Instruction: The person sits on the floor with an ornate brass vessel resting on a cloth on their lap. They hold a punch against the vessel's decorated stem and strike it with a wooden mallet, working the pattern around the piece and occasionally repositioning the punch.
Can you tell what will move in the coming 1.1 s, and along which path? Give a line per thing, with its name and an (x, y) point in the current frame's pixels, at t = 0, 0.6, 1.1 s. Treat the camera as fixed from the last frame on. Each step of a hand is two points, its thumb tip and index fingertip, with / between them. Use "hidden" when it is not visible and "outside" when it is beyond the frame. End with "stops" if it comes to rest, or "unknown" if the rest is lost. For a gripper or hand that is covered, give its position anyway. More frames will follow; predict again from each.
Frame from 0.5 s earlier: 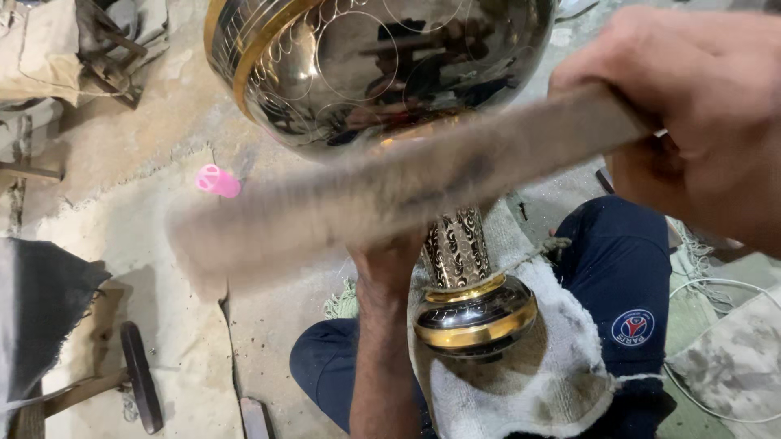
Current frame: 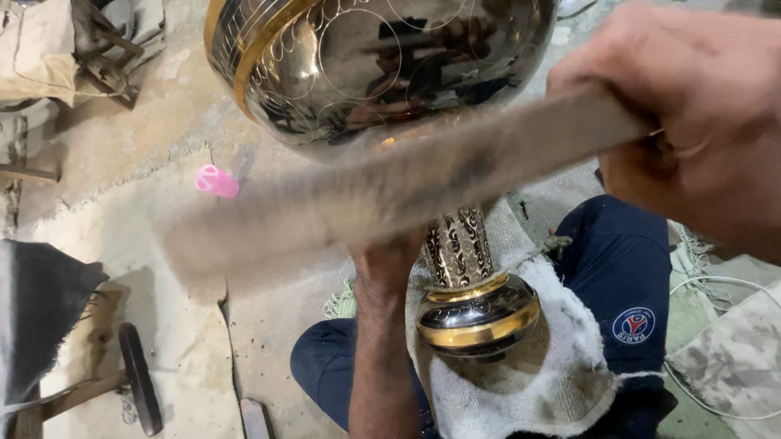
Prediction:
flat wooden mallet: (412, 185) (434, 152) (527, 118)
left hand: (420, 174)/(417, 179) (415, 179)/(417, 177) (438, 163)/(434, 138)
right hand: (614, 115)/(564, 87) (590, 119)/(544, 95) (649, 156)/(624, 126)

